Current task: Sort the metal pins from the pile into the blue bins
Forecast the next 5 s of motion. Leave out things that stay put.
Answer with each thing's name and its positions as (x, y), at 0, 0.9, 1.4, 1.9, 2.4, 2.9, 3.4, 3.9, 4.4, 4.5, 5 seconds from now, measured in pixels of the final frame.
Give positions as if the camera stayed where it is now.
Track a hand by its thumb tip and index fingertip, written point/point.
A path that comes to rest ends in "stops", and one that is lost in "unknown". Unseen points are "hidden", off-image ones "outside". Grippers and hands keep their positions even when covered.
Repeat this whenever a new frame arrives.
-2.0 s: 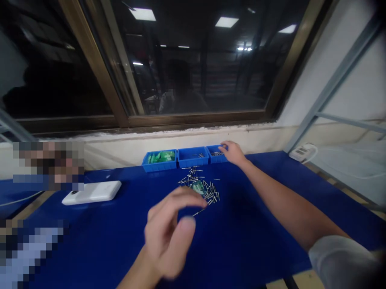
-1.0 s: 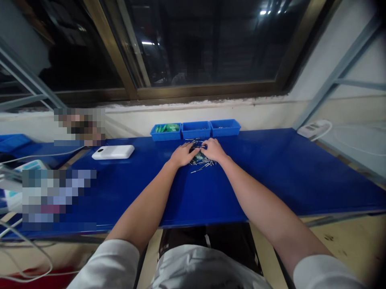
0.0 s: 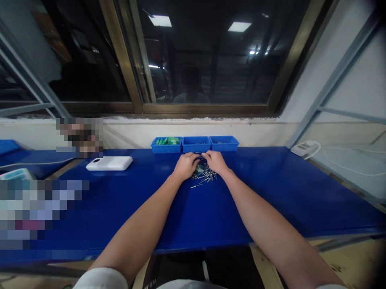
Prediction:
thin metal pin: (201, 157) (219, 147) hidden hidden hidden hidden hidden hidden hidden hidden hidden
thin metal pin: (214, 163) (214, 163) (214, 163) (214, 164) (209, 157) (200, 158) (200, 157) (207, 147) hidden hidden hidden
left hand: (199, 160)/(201, 157) (191, 157)/(192, 153) (193, 158)/(192, 152) (194, 158)/(192, 152) (194, 158)/(193, 151) (198, 159)/(199, 159) (197, 159)/(199, 157) (192, 159)/(191, 152) (194, 158)/(191, 155) stops
right hand: (203, 154)/(204, 160) (218, 149)/(217, 145) (217, 152)/(216, 147) (214, 162)/(214, 161) (213, 158)/(211, 159) (202, 158)/(201, 159) (204, 156)/(202, 156) (207, 154)/(207, 147) (204, 150)/(205, 139) (204, 149)/(205, 139) (206, 152)/(205, 140)

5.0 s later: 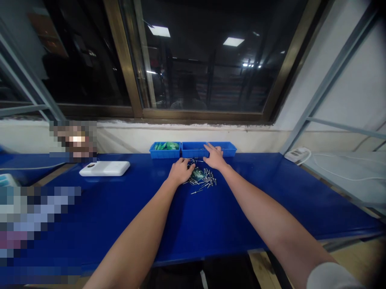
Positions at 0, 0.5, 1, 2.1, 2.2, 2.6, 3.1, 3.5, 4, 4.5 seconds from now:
thin metal pin: hidden (200, 160) hidden (212, 153) (218, 151) hidden hidden hidden hidden hidden
left hand: (194, 164)/(191, 161) (194, 165)/(191, 161) (194, 164)/(192, 160) (193, 162)/(190, 154) (191, 162)/(189, 155) (193, 164)/(190, 157) (202, 174)/(196, 163) (202, 172)/(196, 162) (198, 163)/(198, 164) (194, 162)/(193, 165)
right hand: (205, 158)/(204, 146) (202, 161)/(201, 159) unknown

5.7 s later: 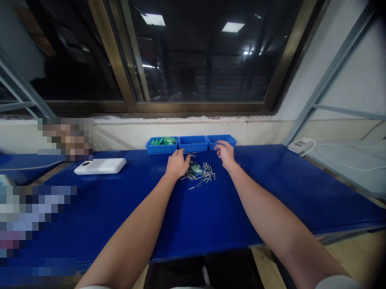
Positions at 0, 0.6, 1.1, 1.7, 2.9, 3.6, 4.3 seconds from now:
thin metal pin: hidden hidden (202, 161) (196, 154) hidden hidden hidden
left hand: (189, 155)/(185, 150) (190, 158)/(187, 154) (192, 159)/(189, 156) (200, 160)/(198, 155) (188, 156)/(185, 148) (197, 164)/(191, 153) (197, 165)/(193, 154)
right hand: (217, 146)/(217, 142) (204, 163)/(206, 164) (203, 162)/(205, 163) (196, 154)/(198, 155) (210, 151)/(209, 143) (201, 156)/(198, 151) (197, 159)/(196, 152)

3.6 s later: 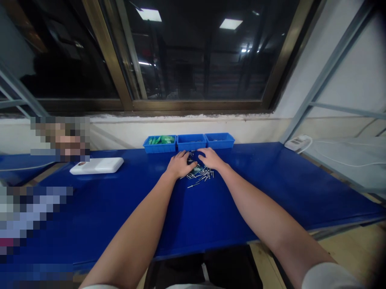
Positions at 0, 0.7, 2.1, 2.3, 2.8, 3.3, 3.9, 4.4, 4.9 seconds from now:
thin metal pin: hidden hidden (198, 158) (199, 157) (195, 156) (197, 153) (212, 140) hidden hidden
left hand: (196, 162)/(190, 152) (196, 163)/(192, 153) (186, 159)/(192, 159) (186, 157)/(191, 156) (192, 155)/(193, 157) (191, 152)/(192, 153) (180, 155)/(183, 152) (183, 157)/(184, 157) (183, 159)/(185, 160)
right hand: (200, 155)/(197, 150) (195, 158)/(194, 150) (204, 160)/(201, 162) (205, 159)/(202, 160) (199, 155)/(196, 156) (203, 150)/(199, 152) (213, 146)/(215, 138) (206, 152)/(203, 151) (200, 158)/(199, 158)

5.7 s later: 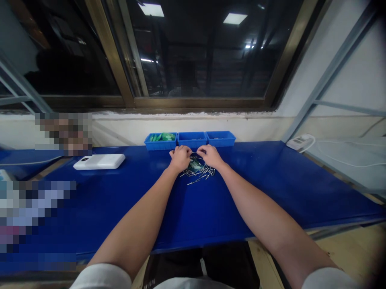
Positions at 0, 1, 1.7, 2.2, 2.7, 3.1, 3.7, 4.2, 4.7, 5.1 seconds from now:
thin metal pin: (195, 153) (198, 150) (217, 138) hidden hidden hidden hidden hidden hidden hidden
thin metal pin: hidden hidden hidden hidden (189, 155) (193, 153) (195, 153) (196, 150) hidden hidden
left hand: (190, 153)/(191, 154) (193, 149)/(193, 149) (182, 152)/(183, 151) (188, 153)/(187, 153) (186, 155)/(188, 157) (188, 152)/(189, 154) (192, 153)/(193, 153) (193, 152)/(193, 150) (181, 151)/(181, 151) (181, 154)/(182, 152)
right hand: (198, 153)/(196, 154) (202, 148)/(201, 148) (218, 144)/(220, 137) (209, 149)/(209, 145) (201, 156)/(199, 156) (196, 155)/(195, 152) (197, 153)/(197, 153) (201, 152)/(197, 150) (201, 147)/(198, 137) (204, 151)/(201, 146)

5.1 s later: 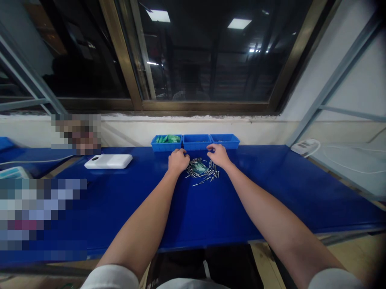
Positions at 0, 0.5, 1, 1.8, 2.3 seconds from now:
thin metal pin: hidden (199, 159) (202, 157) (202, 154) (211, 145)
left hand: (186, 156)/(186, 153) (197, 160)/(198, 157) (199, 157)/(200, 156) (198, 154)/(199, 156) (188, 153)/(188, 152)
right hand: (209, 153)/(206, 149) (205, 160)/(205, 161) (204, 152)/(205, 159) (204, 153)/(204, 154) (213, 148)/(212, 146)

